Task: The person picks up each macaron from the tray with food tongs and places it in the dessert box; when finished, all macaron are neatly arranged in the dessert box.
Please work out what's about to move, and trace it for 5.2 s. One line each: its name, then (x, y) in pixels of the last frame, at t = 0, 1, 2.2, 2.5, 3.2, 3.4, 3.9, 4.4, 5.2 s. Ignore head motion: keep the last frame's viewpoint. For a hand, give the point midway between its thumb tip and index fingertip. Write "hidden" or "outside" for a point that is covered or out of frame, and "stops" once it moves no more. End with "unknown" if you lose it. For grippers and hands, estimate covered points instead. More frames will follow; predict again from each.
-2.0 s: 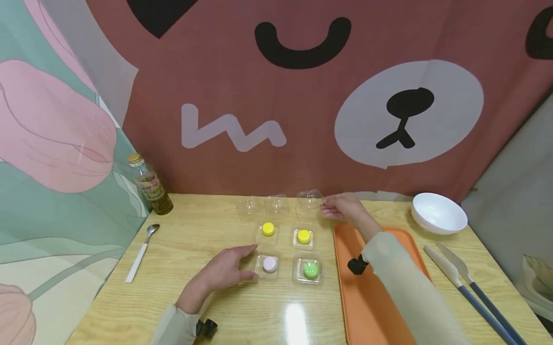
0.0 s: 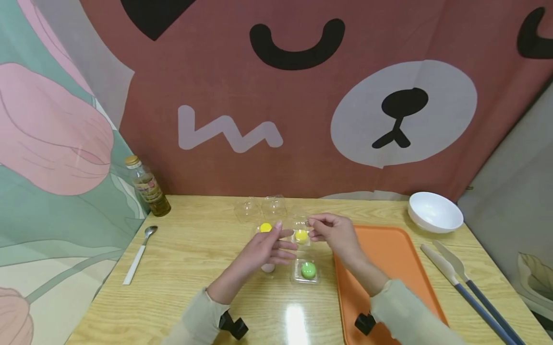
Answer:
clear plastic dome lid: (298, 230) (291, 232) (265, 260) (264, 263) stops
left hand: (291, 229) (287, 235) (262, 257) (259, 261) (261, 262) (261, 262) (261, 261) (260, 262) (256, 256)
right hand: (311, 221) (307, 222) (273, 261) (272, 264) (272, 264) (271, 263) (271, 264) (270, 265) (274, 251)

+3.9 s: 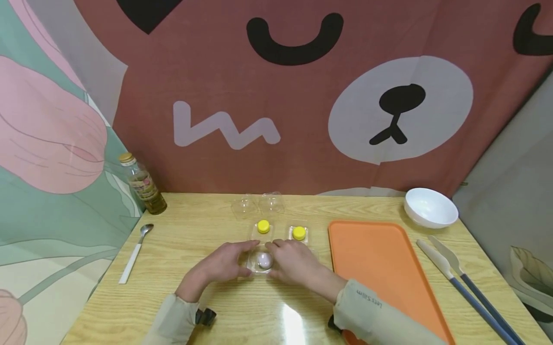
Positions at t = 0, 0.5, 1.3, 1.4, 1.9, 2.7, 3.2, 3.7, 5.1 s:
left hand: (258, 258) (258, 259) (254, 253) (251, 244) (247, 227) (251, 228) stops
right hand: (269, 261) (268, 262) (272, 248) (275, 240) (291, 204) (298, 201) (297, 202) (294, 203) (287, 208)

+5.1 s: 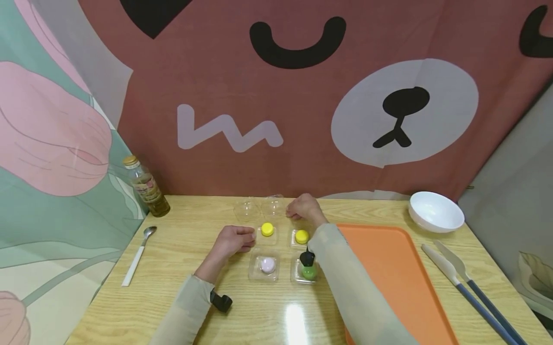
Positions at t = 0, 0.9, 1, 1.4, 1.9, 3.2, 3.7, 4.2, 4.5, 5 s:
clear plastic dome lid: (275, 205) (278, 202) (280, 200) (287, 199) (277, 203) (276, 205) (272, 205) (270, 218) (268, 227) (267, 227)
left hand: (257, 234) (257, 234) (257, 234) (251, 233) (254, 211) (273, 210) (268, 209) (267, 216) (266, 222) (265, 225)
right hand: (290, 211) (295, 206) (296, 205) (304, 202) (296, 206) (291, 204) (284, 199) (278, 214) (276, 224) (274, 223)

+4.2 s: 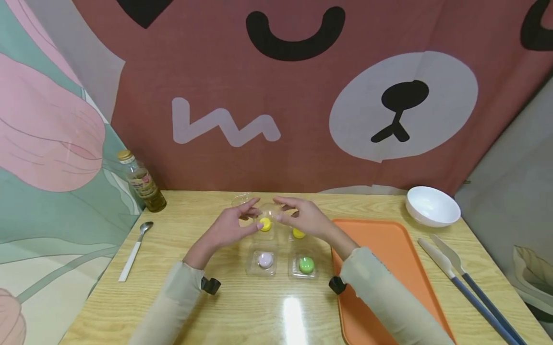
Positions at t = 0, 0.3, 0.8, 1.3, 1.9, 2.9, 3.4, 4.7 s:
clear plastic dome lid: (267, 213) (265, 222) (264, 222) (263, 224) stops
left hand: (264, 212) (263, 217) (262, 220) (260, 223) stops
right hand: (275, 209) (273, 219) (271, 218) (271, 223) (270, 225) (270, 226) (270, 227) (283, 218)

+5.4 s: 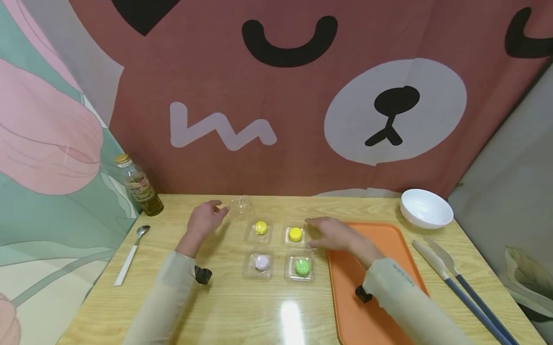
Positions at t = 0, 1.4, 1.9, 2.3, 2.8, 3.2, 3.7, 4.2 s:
clear plastic dome lid: (240, 206) (242, 207) (242, 207) (246, 202) (273, 197) (287, 204) (289, 205) (294, 202)
left hand: (229, 204) (235, 211) (235, 211) (238, 205) (263, 200) (277, 207) (279, 208) (283, 205)

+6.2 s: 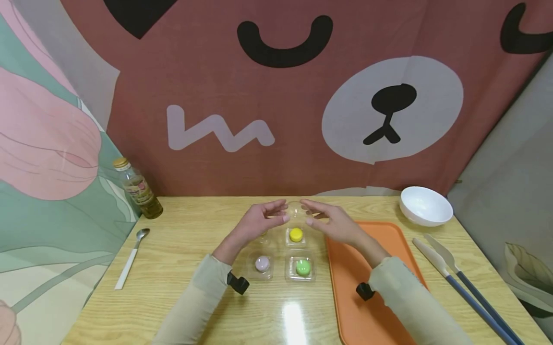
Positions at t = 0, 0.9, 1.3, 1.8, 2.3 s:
clear plastic dome lid: (295, 212) (295, 225) (296, 231) stops
left hand: (291, 209) (292, 222) (293, 227) (293, 232) (292, 233)
right hand: (304, 212) (304, 224) (305, 228) (305, 233) (304, 233)

